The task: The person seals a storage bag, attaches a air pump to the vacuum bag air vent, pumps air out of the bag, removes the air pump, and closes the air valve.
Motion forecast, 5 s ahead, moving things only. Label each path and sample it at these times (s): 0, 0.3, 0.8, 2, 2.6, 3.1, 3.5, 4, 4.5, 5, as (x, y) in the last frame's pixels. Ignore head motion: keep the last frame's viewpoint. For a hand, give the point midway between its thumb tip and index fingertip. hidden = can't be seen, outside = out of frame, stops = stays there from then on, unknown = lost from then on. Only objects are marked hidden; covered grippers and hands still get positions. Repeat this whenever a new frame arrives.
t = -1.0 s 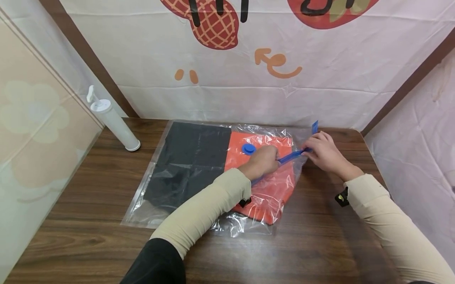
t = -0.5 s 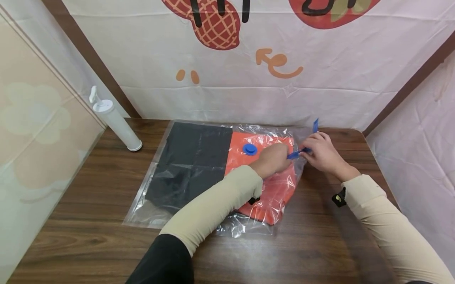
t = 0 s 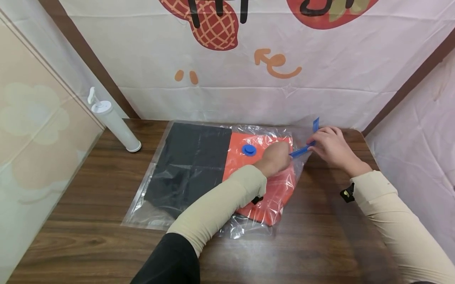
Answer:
left hand: (279, 159) (277, 160) (285, 153) (283, 154) (281, 153) (279, 155) (277, 155) (286, 149) stops
right hand: (298, 148) (300, 146) (297, 144) (291, 147) (296, 141) (300, 137) (300, 136) (297, 136) (299, 137) (300, 132)

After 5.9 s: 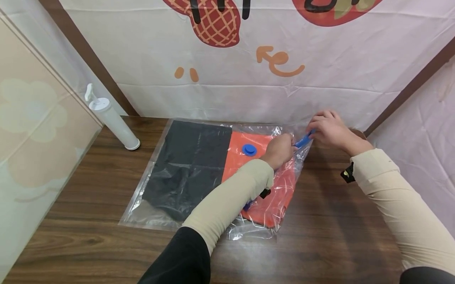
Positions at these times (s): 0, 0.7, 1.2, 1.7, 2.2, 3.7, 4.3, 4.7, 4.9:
left hand: (287, 150) (287, 150) (286, 148) (286, 148) (283, 149) (276, 155) (275, 155) (288, 144) (289, 142)
right hand: (299, 136) (297, 140) (294, 142) (293, 142) (290, 143) (292, 142) (303, 132) (299, 134) (298, 133)

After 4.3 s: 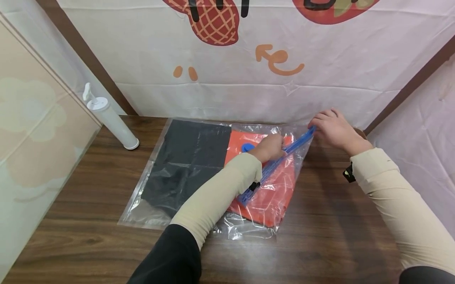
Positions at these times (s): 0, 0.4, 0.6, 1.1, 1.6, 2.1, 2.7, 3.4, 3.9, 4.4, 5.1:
left hand: (275, 154) (288, 143) (289, 141) (288, 142) (289, 143) (288, 145) (288, 145) (283, 150) (285, 148) (286, 144) (286, 144)
right hand: (302, 132) (299, 133) (297, 132) (297, 134) (297, 136) (296, 139) (294, 139) (292, 141) (294, 139) (294, 137) (296, 136)

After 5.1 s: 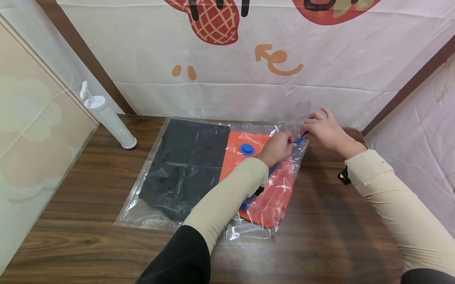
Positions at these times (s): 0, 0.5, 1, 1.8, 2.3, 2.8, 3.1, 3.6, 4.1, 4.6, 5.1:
right hand: (295, 136) (293, 136) (297, 132) (300, 130) (303, 127) (303, 125) (305, 123) (304, 123) (302, 128) (299, 130) (296, 122)

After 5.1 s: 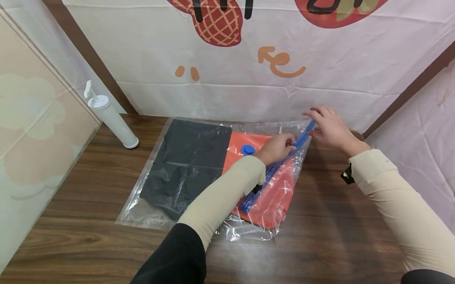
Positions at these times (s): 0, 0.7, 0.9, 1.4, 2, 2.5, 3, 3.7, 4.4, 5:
clear vacuum storage bag with black and orange clothes: (218, 175) (218, 175) (218, 176) (219, 175) (220, 176) (223, 177) (229, 177) stops
left hand: (285, 147) (280, 144) (284, 146) (283, 148) (260, 138) (209, 151) (196, 160) unknown
right hand: (298, 123) (299, 146) (297, 138) (295, 138) (303, 142) (304, 145) (309, 152) (312, 172) unknown

